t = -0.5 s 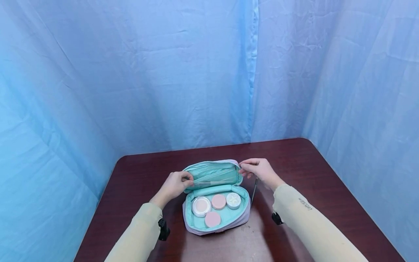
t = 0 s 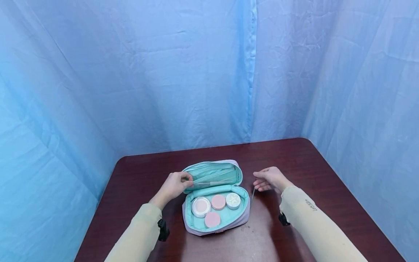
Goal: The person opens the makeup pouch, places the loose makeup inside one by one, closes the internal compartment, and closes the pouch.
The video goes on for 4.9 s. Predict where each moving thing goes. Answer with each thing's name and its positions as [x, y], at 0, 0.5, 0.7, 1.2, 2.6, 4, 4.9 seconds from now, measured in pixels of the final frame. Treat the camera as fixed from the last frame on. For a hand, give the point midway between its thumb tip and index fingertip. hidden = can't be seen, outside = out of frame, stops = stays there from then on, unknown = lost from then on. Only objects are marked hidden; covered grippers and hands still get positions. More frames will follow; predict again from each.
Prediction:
thin metal makeup tool: [254, 190] [254, 190] [254, 189] [255, 189] [265, 185] [244, 169] [231, 162]
right hand: [255, 174] [255, 185] [254, 187] [256, 190] [265, 184] [244, 170] [234, 160]

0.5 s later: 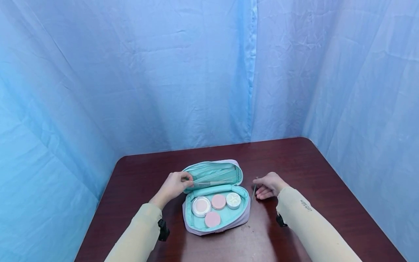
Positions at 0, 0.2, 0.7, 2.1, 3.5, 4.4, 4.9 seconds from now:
thin metal makeup tool: [254, 190] [255, 189] [255, 189] [265, 185] [244, 168] [231, 162] [228, 163]
right hand: [255, 185] [254, 187] [256, 190] [265, 184] [244, 169] [235, 160] [233, 159]

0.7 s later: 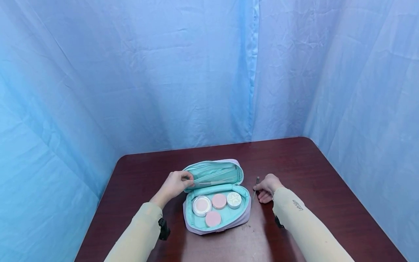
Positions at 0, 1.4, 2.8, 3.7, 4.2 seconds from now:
thin metal makeup tool: [255, 188] [266, 185] [245, 168] [232, 161] [229, 163]
right hand: [257, 190] [265, 184] [245, 169] [235, 159] [234, 159]

